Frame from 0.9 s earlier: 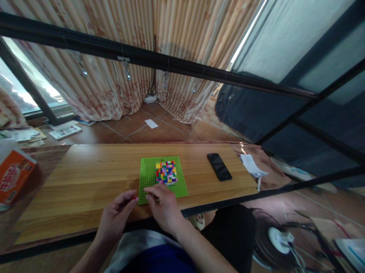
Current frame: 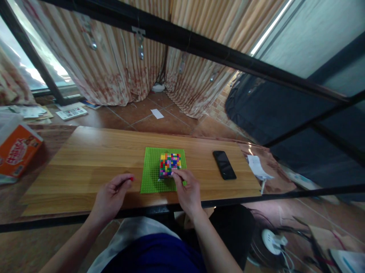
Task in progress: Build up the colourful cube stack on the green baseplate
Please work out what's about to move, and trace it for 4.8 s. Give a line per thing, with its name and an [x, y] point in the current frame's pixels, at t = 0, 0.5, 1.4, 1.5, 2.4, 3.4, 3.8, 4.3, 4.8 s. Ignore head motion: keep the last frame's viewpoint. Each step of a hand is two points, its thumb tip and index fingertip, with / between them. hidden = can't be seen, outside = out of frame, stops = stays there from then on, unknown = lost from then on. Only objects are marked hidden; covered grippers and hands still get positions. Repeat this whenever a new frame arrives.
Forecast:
small red brick: [132, 179] [132, 179] [131, 180] [131, 180] [138, 171] [163, 160] hidden hidden hidden
small pink brick: [173, 171] [170, 162] [164, 162] [164, 162] hidden hidden hidden hidden hidden
left hand: [132, 181]/[133, 179] [130, 182]/[132, 178] [130, 182]/[133, 177] [129, 182]/[132, 177] [138, 173]/[140, 171] [162, 161]/[163, 160] [161, 162]/[160, 158] [157, 158]/[159, 155] [167, 153]/[169, 154]
right hand: [174, 175]/[169, 172] [172, 162]/[169, 161] [166, 161]/[164, 161] [166, 161]/[164, 161] [168, 165]/[160, 160] [169, 164]/[163, 158] [168, 166]/[160, 160] [171, 165]/[165, 155] [192, 174]/[187, 167]

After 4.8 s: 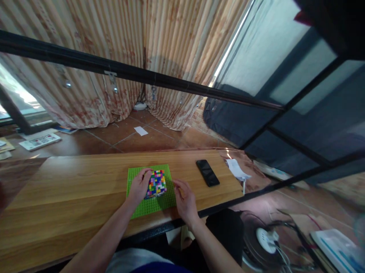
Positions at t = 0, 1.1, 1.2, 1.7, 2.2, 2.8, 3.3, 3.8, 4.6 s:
green baseplate with colourful cube stack: [152, 190] [152, 190] [152, 189] [176, 185] [180, 184] stops
left hand: [151, 172]/[153, 172] [153, 173]/[148, 171] [156, 173]/[150, 171] [175, 170]/[173, 171] [177, 169]/[177, 172] [179, 168]/[179, 170] [185, 172]/[182, 171] [182, 172]/[180, 168] [184, 174]/[183, 171]
right hand: [177, 188]/[172, 182] [173, 187]/[170, 178] [170, 192]/[167, 180] [189, 167]/[182, 165] [186, 168]/[179, 170] [188, 167]/[180, 169] [186, 170]/[182, 171] [189, 168]/[183, 168] [185, 173]/[181, 170]

